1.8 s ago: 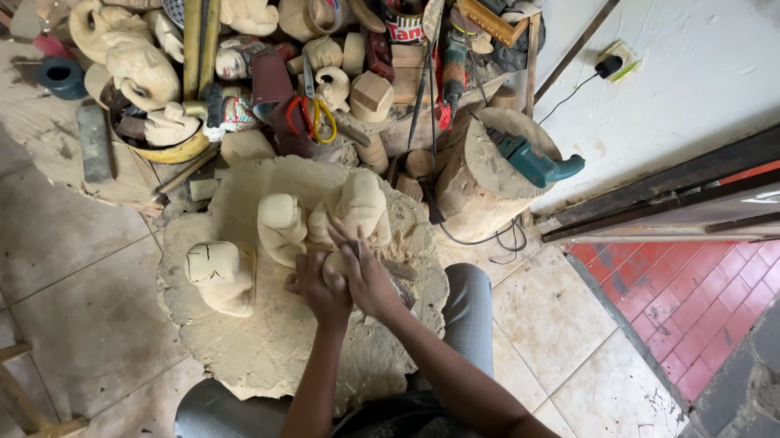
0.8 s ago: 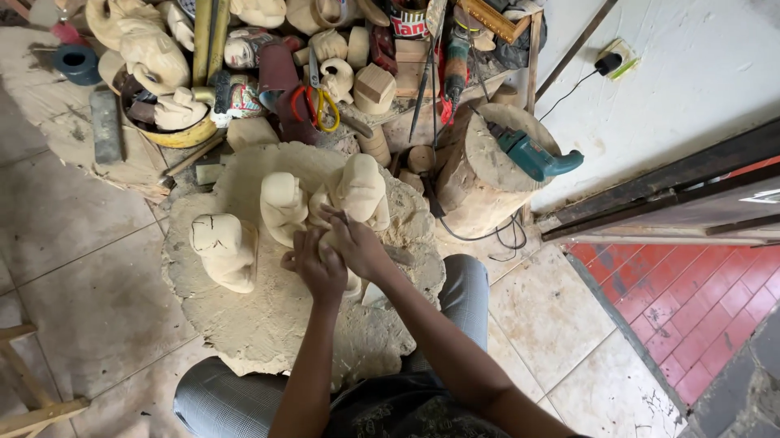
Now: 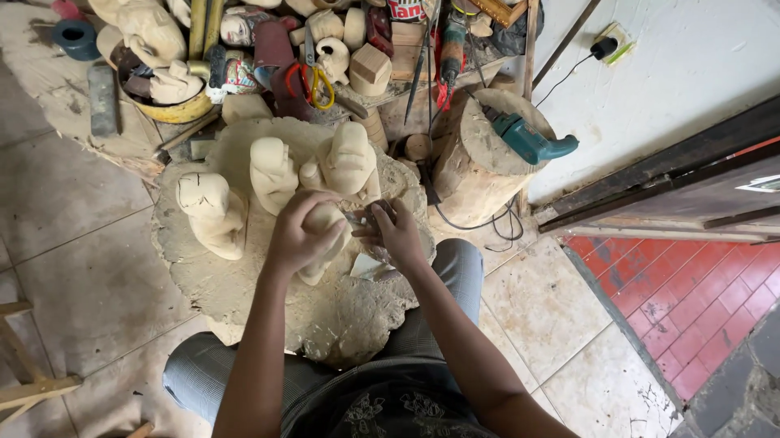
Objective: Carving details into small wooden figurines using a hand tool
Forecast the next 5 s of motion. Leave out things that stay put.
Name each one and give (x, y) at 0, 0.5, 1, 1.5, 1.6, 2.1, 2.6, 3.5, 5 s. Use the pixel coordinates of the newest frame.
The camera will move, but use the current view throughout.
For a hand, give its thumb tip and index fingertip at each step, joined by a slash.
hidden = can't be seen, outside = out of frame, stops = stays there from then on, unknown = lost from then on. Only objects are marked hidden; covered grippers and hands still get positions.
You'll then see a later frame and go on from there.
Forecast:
small folded brown sandpaper piece: (379, 219) (330, 202) (336, 199) (332, 192) (341, 203) (349, 208) (346, 206) (351, 241) (378, 220)
left hand: (341, 223)/(340, 201) (294, 212)/(314, 209) (294, 211)/(318, 207) (294, 211)/(317, 207) (293, 212)/(319, 209) (294, 212)/(318, 209) (294, 212)/(319, 209) (298, 202)/(323, 202) (303, 195)/(306, 192)
right hand: (372, 205)/(374, 209) (327, 204)/(318, 193) (349, 205)/(334, 209) (337, 194)/(316, 198) (343, 197)/(323, 200) (348, 207)/(328, 205) (345, 205)/(333, 197) (354, 229)/(349, 224) (385, 229)/(382, 224)

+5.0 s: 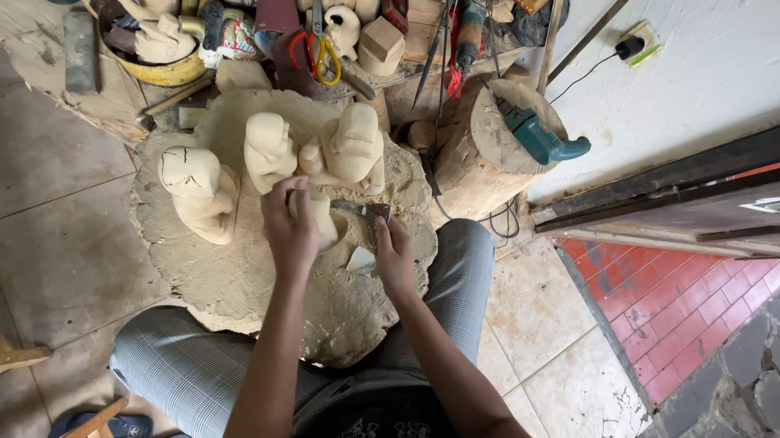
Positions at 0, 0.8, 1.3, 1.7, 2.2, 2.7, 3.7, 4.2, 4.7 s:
pale wooden figurine with a blocky head: (317, 223) (307, 214) stops
small folded brown sandpaper piece: (379, 214) (330, 229) (330, 231) (328, 230) (329, 228) (327, 228) (331, 226) stops
left hand: (303, 186)/(305, 181) (320, 225)/(296, 193) (319, 226)/(294, 193) (318, 224)/(293, 192) stops
right hand: (386, 225)/(382, 219) (332, 214)/(325, 203) (332, 213)/(326, 211) (333, 216)/(325, 215) (330, 210)/(328, 202) (331, 208)/(327, 209) (334, 222)/(334, 221) (331, 216)/(325, 222) (327, 205)/(325, 214)

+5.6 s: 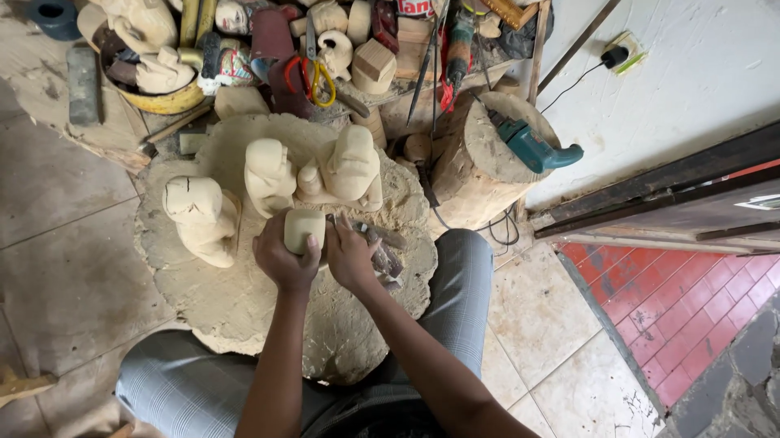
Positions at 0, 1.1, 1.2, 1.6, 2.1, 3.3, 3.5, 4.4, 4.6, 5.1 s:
pale wooden figurine with a blocky head: (305, 232) (304, 233) (304, 232) (304, 232) (307, 235) (305, 252) (311, 234) (321, 228) (311, 231) (315, 237)
small folded brown sandpaper piece: (330, 225) (330, 250) (328, 238) (328, 244) (361, 257) (356, 297) (356, 277) (382, 256) (370, 257) (372, 267)
left hand: (315, 236)/(293, 211) (315, 239)/(294, 213) (313, 240)/(294, 213) (315, 241)/(294, 213) (310, 240)/(294, 211) (232, 233)/(286, 208) (307, 225)/(262, 214) (322, 216)/(293, 211) (304, 222)/(279, 213) (336, 251)/(307, 200)
right hand: (327, 223)/(322, 235) (336, 242)/(323, 253) (325, 222)/(323, 238) (331, 233)/(328, 258) (366, 264)/(355, 283) (353, 253)/(341, 238) (354, 244)/(348, 226) (373, 251)/(386, 217) (382, 243)/(384, 212) (379, 249)/(380, 225)

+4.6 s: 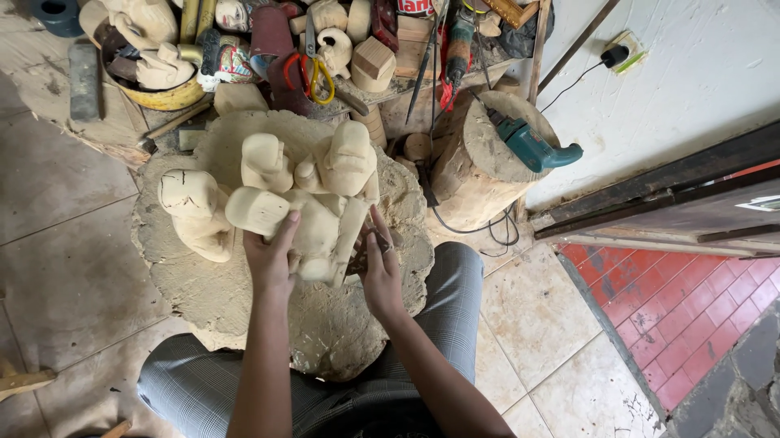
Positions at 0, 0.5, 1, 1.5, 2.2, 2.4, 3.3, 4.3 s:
pale wooden figurine with a blocky head: (302, 226) (307, 233) (307, 248) (307, 237) (301, 233) (306, 234) (311, 231) (317, 230)
small folded brown sandpaper piece: (362, 253) (365, 264) (376, 245) (324, 207) (326, 226) (335, 247) hidden hidden
left hand: (296, 217)/(271, 208) (327, 247)/(299, 195) (301, 198)/(309, 190) (292, 222)/(296, 213) (292, 237)/(295, 213) (277, 225)/(296, 209) (303, 214)/(322, 217) (302, 221)/(317, 216)
right hand: (374, 240)/(376, 208) (372, 246)/(373, 221) (368, 237)/(367, 238) (316, 200)/(304, 209) (321, 219)/(303, 194) (332, 227)/(309, 237) (316, 212)/(310, 185) (330, 220)/(322, 184)

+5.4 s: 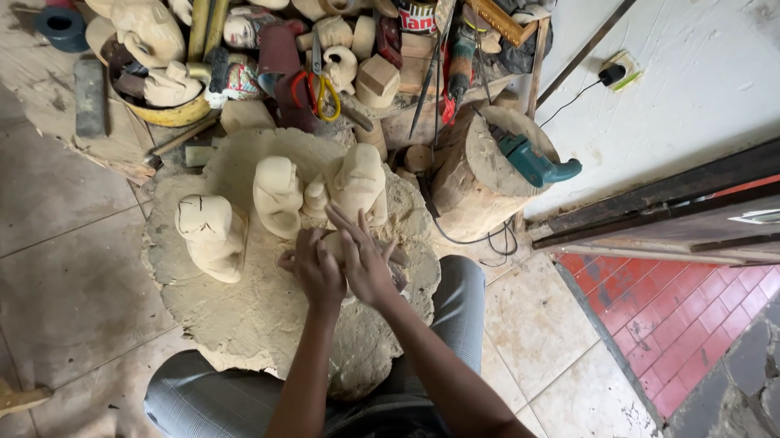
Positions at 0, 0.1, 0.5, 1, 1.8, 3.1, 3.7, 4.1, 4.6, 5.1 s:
pale wooden figurine with a blocky head: (333, 251) (337, 256) (335, 250) (338, 253) (334, 251) (335, 251) (339, 255) (338, 256) (338, 260) (337, 266)
small folded brown sandpaper piece: hidden hidden hidden hidden hidden hidden hidden hidden (388, 285) (383, 269)
left hand: (322, 243)/(331, 239) (321, 243)/(331, 239) (321, 244)/(332, 238) (322, 242)/(333, 236) (322, 244)/(332, 238) (321, 243)/(332, 237) (322, 242)/(331, 236) (322, 244)/(330, 239) (316, 242)/(329, 236) (350, 252)/(347, 240)
right hand: (344, 232)/(327, 207) (329, 218)/(306, 208) (344, 228)/(326, 208) (344, 222)/(323, 204) (354, 244)/(338, 215) (355, 250)/(342, 218) (343, 221)/(318, 214) (345, 227)/(321, 215) (390, 269)/(383, 243) (378, 238)/(359, 235)

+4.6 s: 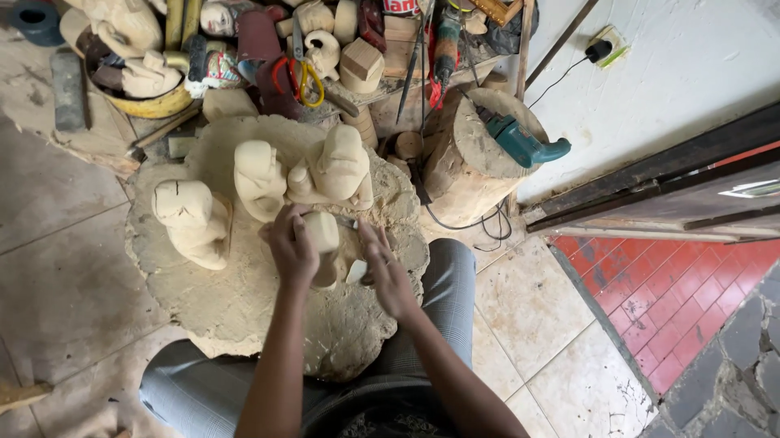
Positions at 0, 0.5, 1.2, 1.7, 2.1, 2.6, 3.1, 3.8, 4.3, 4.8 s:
pale wooden figurine with a blocky head: (321, 241) (316, 244) (312, 252) (313, 249) (325, 244) (322, 246) (313, 241) (322, 243) (323, 251) (331, 263)
small folded brown sandpaper piece: (369, 262) (365, 247) (372, 250) (364, 235) (355, 231) (328, 210) (328, 222) (341, 213) stops
worn reddish-brown sandpaper sheet: (383, 258) (383, 258) (383, 258) (383, 258) (383, 258) (383, 258) (383, 258) (383, 262) (383, 265) (366, 246)
left hand: (297, 223)/(310, 217) (328, 230)/(325, 218) (288, 208)/(314, 222) (284, 211)/(313, 223) (297, 228)/(315, 224) (296, 228)/(312, 225) (297, 236)/(311, 223) (297, 235)/(312, 219) (301, 231)/(310, 220) (359, 260)/(346, 251)
right hand: (369, 245)/(363, 221) (358, 216)/(340, 214) (375, 222)/(354, 225) (362, 230)/(359, 234) (352, 223)/(356, 230) (320, 216)/(323, 213) (321, 222)/(312, 222) (367, 245)/(373, 234) (361, 242)/(365, 233) (353, 226)/(366, 213)

